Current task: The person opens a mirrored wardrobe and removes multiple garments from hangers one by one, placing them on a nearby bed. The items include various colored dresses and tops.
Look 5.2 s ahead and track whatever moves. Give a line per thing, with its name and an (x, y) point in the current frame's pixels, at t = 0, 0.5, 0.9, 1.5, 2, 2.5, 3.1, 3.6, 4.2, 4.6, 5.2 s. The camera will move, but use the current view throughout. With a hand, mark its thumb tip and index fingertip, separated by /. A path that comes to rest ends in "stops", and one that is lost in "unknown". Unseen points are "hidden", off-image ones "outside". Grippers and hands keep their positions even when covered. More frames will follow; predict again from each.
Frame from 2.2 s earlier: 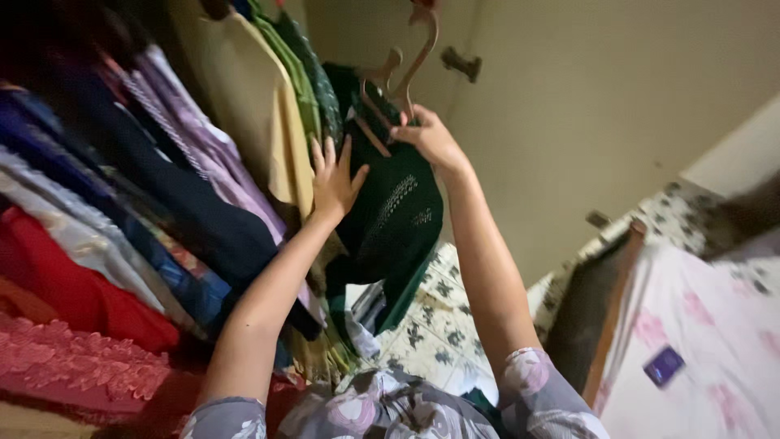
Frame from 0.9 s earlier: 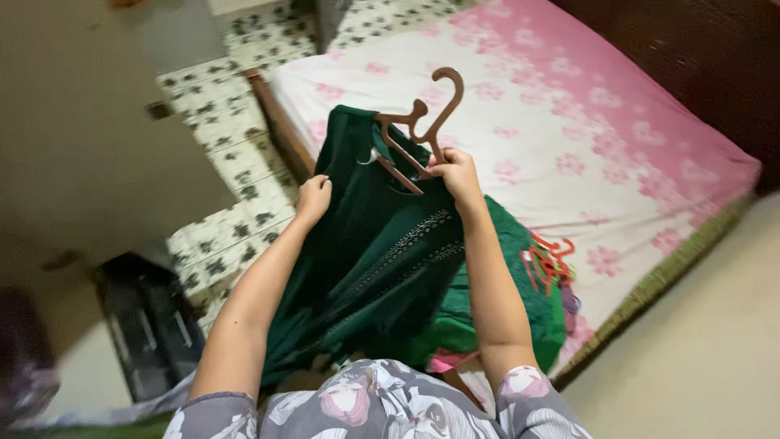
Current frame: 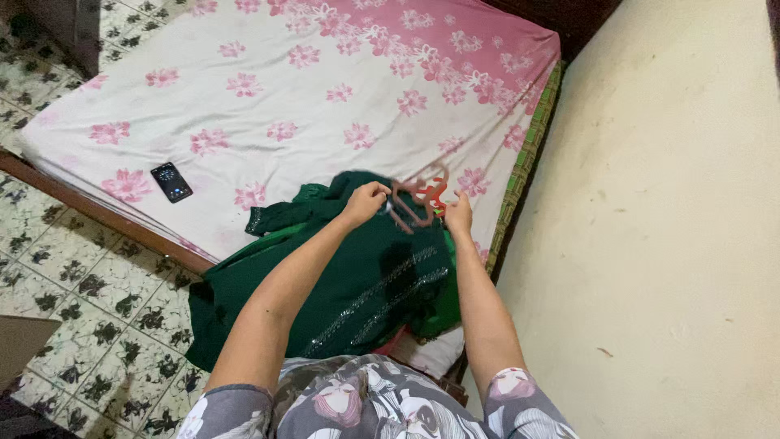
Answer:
dark green sequined dress on brown hanger: (353, 278) (312, 301) stops
green polka-dot dress on red hanger: hidden hidden hidden hidden hidden hidden hidden hidden outside outside (238, 322)
left hand: (383, 194)/(386, 192) (283, 219)/(288, 215) (70, 365)/(77, 353) outside unknown
right hand: (449, 201)/(453, 185) (313, 213)/(308, 204) (91, 364)/(82, 364) outside unknown

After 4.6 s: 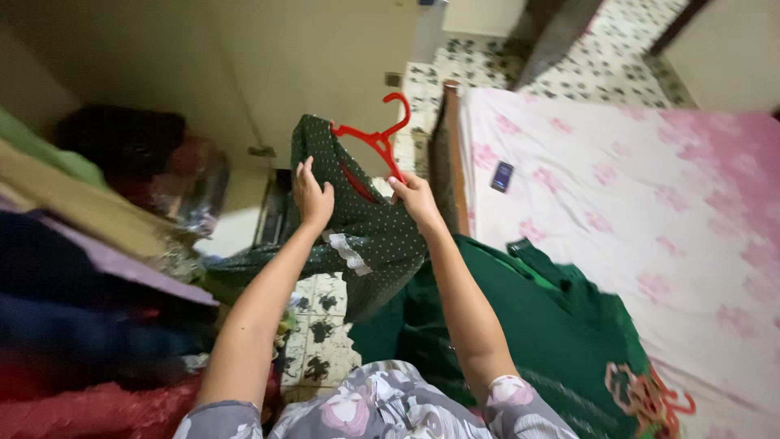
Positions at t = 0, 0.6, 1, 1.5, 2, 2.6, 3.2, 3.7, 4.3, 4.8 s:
green polka-dot dress on red hanger: (360, 238) (488, 283) (538, 340) (524, 341) (547, 270) stops
light green dress on green hanger: (49, 152) (49, 152) (49, 152) (49, 152) (49, 152) (49, 152) (49, 152) (49, 152) (21, 122) (67, 113)
left hand: (326, 183)/(309, 158) (516, 206)/(509, 194) (609, 271)/(613, 268) (665, 332)/(670, 331) (522, 234)/(523, 233) (285, 222)/(292, 222) (49, 188)/(29, 167) outside outside outside
right hand: (389, 179)/(385, 179) (618, 238)/(609, 235) (700, 343)/(704, 342) (732, 387)/(741, 386) (528, 233)/(522, 225) (288, 232)/(280, 216) (55, 144)/(46, 145) outside outside outside

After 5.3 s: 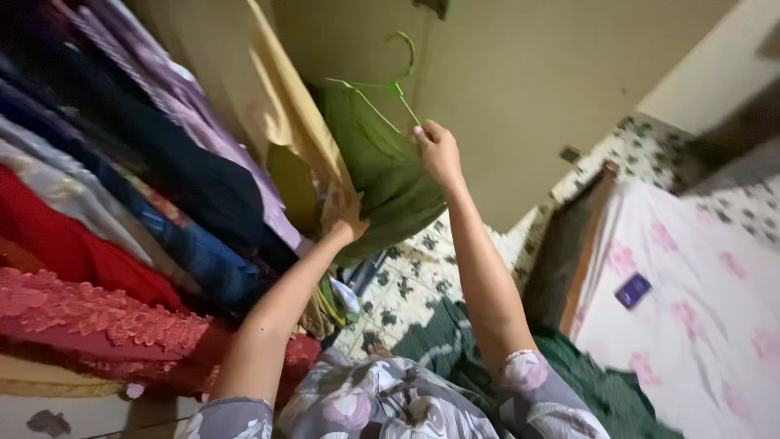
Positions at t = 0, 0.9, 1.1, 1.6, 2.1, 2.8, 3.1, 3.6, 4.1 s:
light green dress on green hanger: (384, 177) (525, 319) (547, 365) outside outside outside stops
left hand: (368, 218)/(359, 187) (519, 267)/(515, 245) (560, 320)/(554, 308) outside/(773, 431) outside outside (569, 337)/(569, 333) (400, 242)/(406, 237) (307, 135)/(312, 116)
right hand: (416, 126)/(423, 137) (694, 334)/(680, 331) (747, 419)/(728, 416) outside outside outside (583, 346)/(577, 334) (401, 246)/(395, 241) (318, 151)/(310, 148)

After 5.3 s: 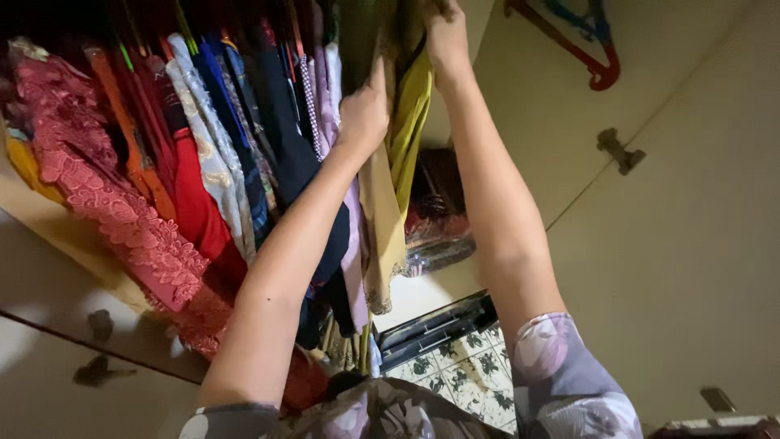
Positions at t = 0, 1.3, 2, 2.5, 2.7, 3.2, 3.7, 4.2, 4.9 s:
mustard dress with black trim on blue hanger: (411, 134) (471, 395) outside outside outside stops
left hand: (383, 97)/(374, 52) (530, 424)/(543, 401) outside outside outside outside (478, 415)/(492, 414) (407, 252)/(414, 245) (362, 66)/(358, 47)
right hand: (429, 10)/outside outside outside unknown

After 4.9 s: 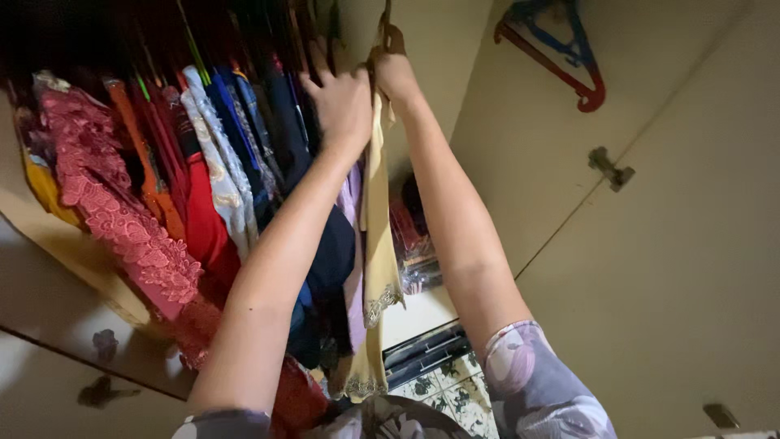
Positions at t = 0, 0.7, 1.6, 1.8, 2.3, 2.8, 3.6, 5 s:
beige embroidered dress on brown hanger: (380, 207) (387, 209) (439, 415) outside outside outside outside outside
left hand: (359, 86)/(355, 70) (386, 123)/(371, 68) (446, 348)/(463, 317) (491, 416)/(522, 374) outside outside outside (397, 264)/(406, 263)
right hand: (375, 46)/(383, 12) (413, 78)/(406, 50) (520, 387)/(518, 369) outside outside outside unknown

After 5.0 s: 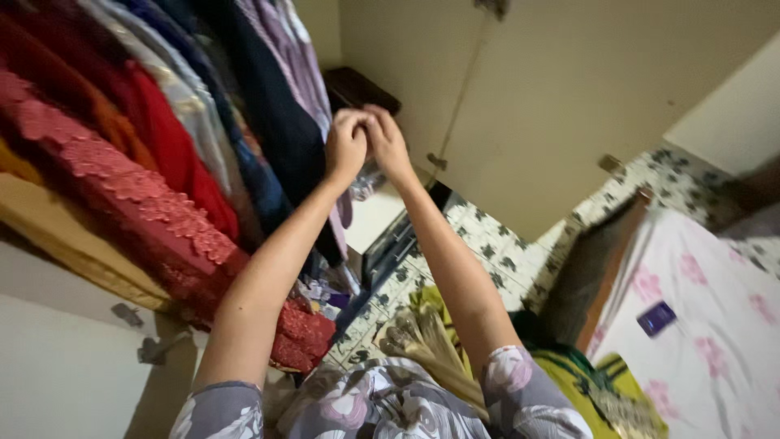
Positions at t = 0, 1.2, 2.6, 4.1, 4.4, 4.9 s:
white and lilac patterned dress on dark green hanger: (311, 73) (307, 87) (459, 282) outside outside outside
left hand: (359, 125)/(366, 121) (294, 25)/outside (483, 250)/(490, 234) outside outside (642, 393)/(634, 393)
right hand: (370, 119)/(366, 110) outside (513, 257)/(523, 248) outside outside (648, 388)/(640, 382)

